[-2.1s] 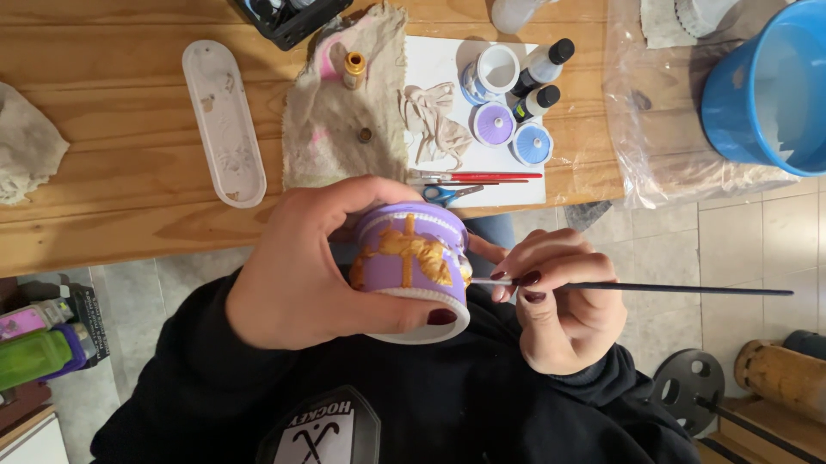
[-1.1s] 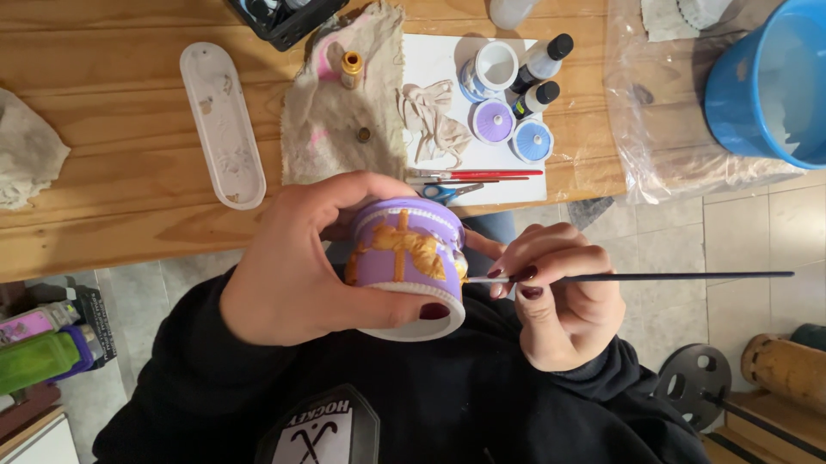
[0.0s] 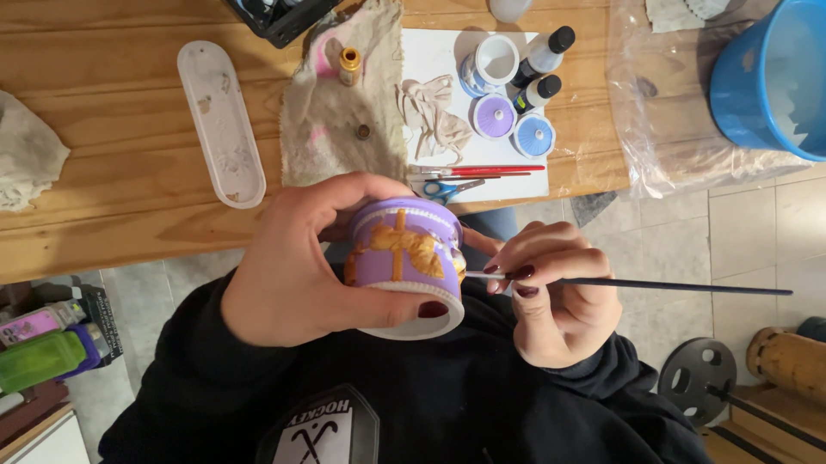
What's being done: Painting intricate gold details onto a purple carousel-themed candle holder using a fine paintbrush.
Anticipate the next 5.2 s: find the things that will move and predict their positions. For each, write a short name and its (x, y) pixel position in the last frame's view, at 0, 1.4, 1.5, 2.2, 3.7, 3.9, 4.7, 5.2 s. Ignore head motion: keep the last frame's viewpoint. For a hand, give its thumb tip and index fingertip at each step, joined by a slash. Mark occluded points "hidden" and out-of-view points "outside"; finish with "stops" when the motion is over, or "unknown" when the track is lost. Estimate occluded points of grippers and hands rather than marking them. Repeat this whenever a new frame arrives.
purple carousel candle holder: (405, 266) (405, 269) (406, 269) (407, 270) (317, 224) (319, 222) (338, 203) (402, 210)
fine black paintbrush: (627, 284) (623, 273) (625, 266) (626, 265) (398, 128) (397, 132) (392, 132) (660, 232)
left hand: (425, 312)/(422, 221) (418, 321)/(422, 224) (422, 318)/(425, 223) (419, 327)/(426, 223) (307, 220)/(302, 201) (309, 215)/(304, 201) (356, 221)/(336, 178) (422, 258)/(403, 199)
right hand: (519, 279)/(531, 270) (529, 275)/(539, 266) (530, 273)/(539, 263) (535, 276)/(544, 263) (390, 141)/(384, 136) (388, 144)/(383, 141) (386, 142)/(382, 138) (590, 237)/(589, 219)

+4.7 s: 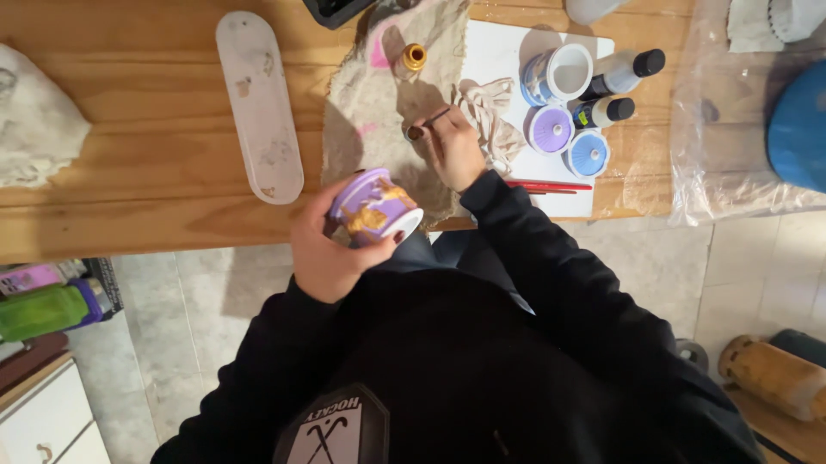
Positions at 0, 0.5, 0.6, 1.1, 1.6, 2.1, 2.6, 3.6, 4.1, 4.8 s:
purple carousel candle holder: (377, 210) (499, 291) (537, 323) (525, 372) (528, 369) (528, 363) (526, 363) stops
fine black paintbrush: (432, 120) (789, 356) (818, 454) outside outside outside outside outside outside outside
left hand: (395, 234)/(376, 180) (502, 335)/(515, 294) (535, 380)/(571, 339) (547, 402)/(590, 351) (551, 418)/(584, 371) (551, 413)/(580, 366) (550, 414)/(578, 370) (549, 409)/(575, 368) (546, 409)/(571, 369) (543, 407)/(566, 364)
right hand: (424, 130)/(421, 126) (698, 339)/(700, 317) (722, 413)/(730, 390) (667, 447)/(684, 450) (620, 444)/(618, 419) (621, 429)/(614, 405) (617, 421)/(615, 402) (617, 416)/(614, 401) (608, 425)/(603, 404) (599, 424)/(594, 403)

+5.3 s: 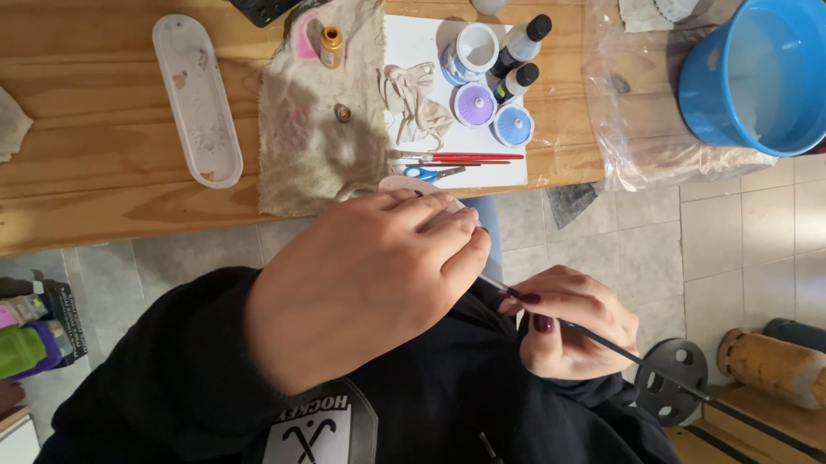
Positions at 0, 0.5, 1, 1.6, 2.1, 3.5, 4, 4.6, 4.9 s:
purple carousel candle holder: (421, 238) (422, 238) (412, 240) (414, 243) (415, 245) (361, 211) (291, 183) (310, 188) (315, 184)
fine black paintbrush: (623, 353) (627, 350) (617, 358) (566, 343) (568, 345) (619, 221) (384, 140) (378, 146) (406, 123)
left hand: (448, 278)/(465, 231) (450, 279)/(468, 234) (436, 259)/(458, 217) (409, 290)/(421, 219) (407, 290)/(422, 219) (355, 272)/(387, 179) (309, 207)/(274, 156) (326, 212)/(295, 160) (333, 209)/(296, 149)
right hand: (543, 306)/(539, 292) (536, 301)/(533, 288) (537, 306)/(533, 292) (503, 291)/(504, 284) (505, 293)/(508, 283) (585, 221)/(587, 209) (380, 151)/(372, 142) (380, 152)/(370, 145) (393, 133)/(385, 127)

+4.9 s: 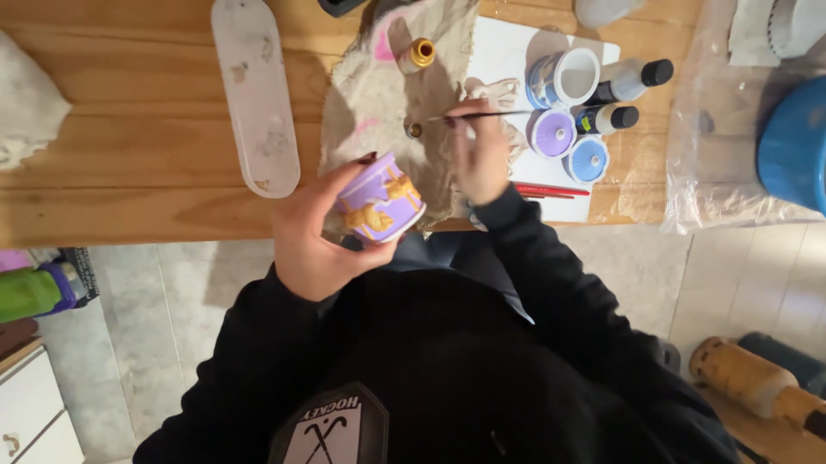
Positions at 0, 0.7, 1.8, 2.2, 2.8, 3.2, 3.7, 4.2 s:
purple carousel candle holder: (381, 201) (581, 372) (597, 442) (594, 443) (588, 432) (587, 431) (589, 432) (486, 359)
fine black paintbrush: (475, 116) outside outside outside outside outside outside outside
left hand: (395, 230)/(366, 158) (553, 410)/(617, 385) outside outside outside/(655, 451) outside/(655, 451) outside/(654, 455) (473, 414)/(522, 358)
right hand: (457, 125)/(450, 116) outside/(754, 445) outside outside (646, 455)/outside (643, 456)/(682, 463) (635, 452)/outside (797, 353)/(803, 342)

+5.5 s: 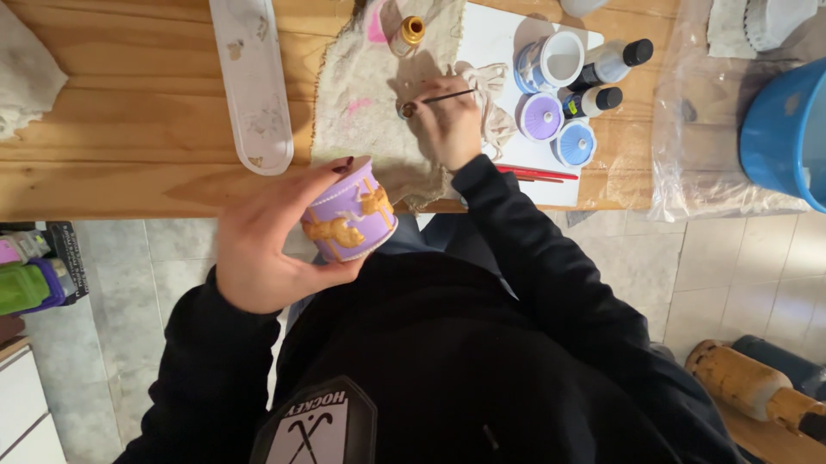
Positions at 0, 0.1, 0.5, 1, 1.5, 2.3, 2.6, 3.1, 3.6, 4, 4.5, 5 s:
purple carousel candle holder: (348, 213) (356, 216) (466, 268) (589, 380) (600, 374) (594, 371) (594, 370) (592, 367) (591, 367) (586, 364) (582, 363) (555, 369)
fine black paintbrush: (443, 98) (489, 87) (744, 287) outside outside outside outside outside outside outside outside outside
left hand: (360, 248)/(338, 172) (365, 251)/(345, 171) (458, 323)/(492, 252) (568, 443)/(655, 403) (589, 461)/(648, 421) (585, 462)/(638, 418) (584, 463)/(640, 416) (578, 459)/(638, 415) (579, 456)/(631, 413) (579, 455)/(631, 412) (580, 448)/(628, 404) (561, 430)/(621, 365)
right hand: (418, 105)/(422, 99) (457, 91)/(456, 89) (662, 269)/(666, 252) (684, 454)/(684, 432) (633, 424)/(630, 427) (636, 424)/(632, 432) (633, 412)/(632, 423) (628, 408)/(628, 419) (625, 409)/(623, 419) (619, 406)/(621, 421) (616, 405)/(618, 417) (655, 445)/(662, 431)

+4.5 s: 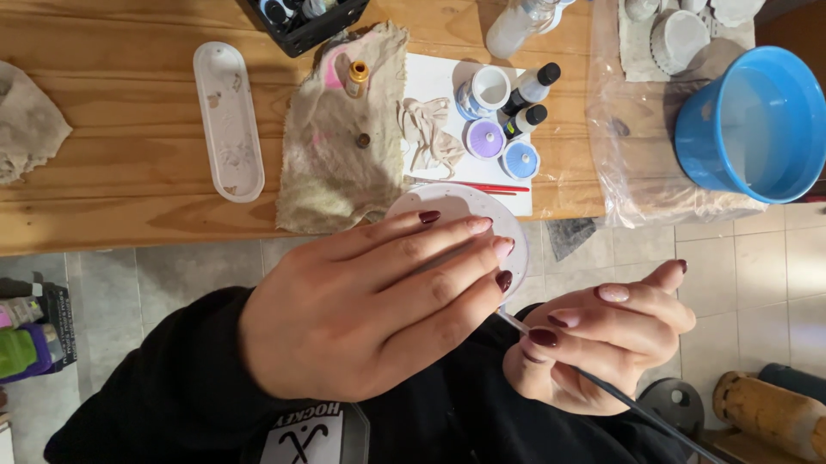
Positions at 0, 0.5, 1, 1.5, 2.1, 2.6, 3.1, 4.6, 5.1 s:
purple carousel candle holder: (456, 251) (448, 273) (447, 297) (441, 292) (434, 277) stops
fine black paintbrush: (616, 392) (635, 388) (626, 372) (625, 367) (622, 370) (618, 369) stops
left hand: (465, 320)/(492, 277) (471, 336)/(481, 247) (465, 351)/(462, 233) (458, 344)/(456, 227) (449, 322)/(462, 226) stops
right hand: (531, 329)/(537, 344) (548, 338)/(565, 339) (533, 310)/(551, 301) (513, 293)/(530, 293) (510, 296)/(518, 295) (503, 295)/(513, 295) (501, 296)/(511, 296) (505, 297)/(516, 295) (508, 297)/(518, 298)

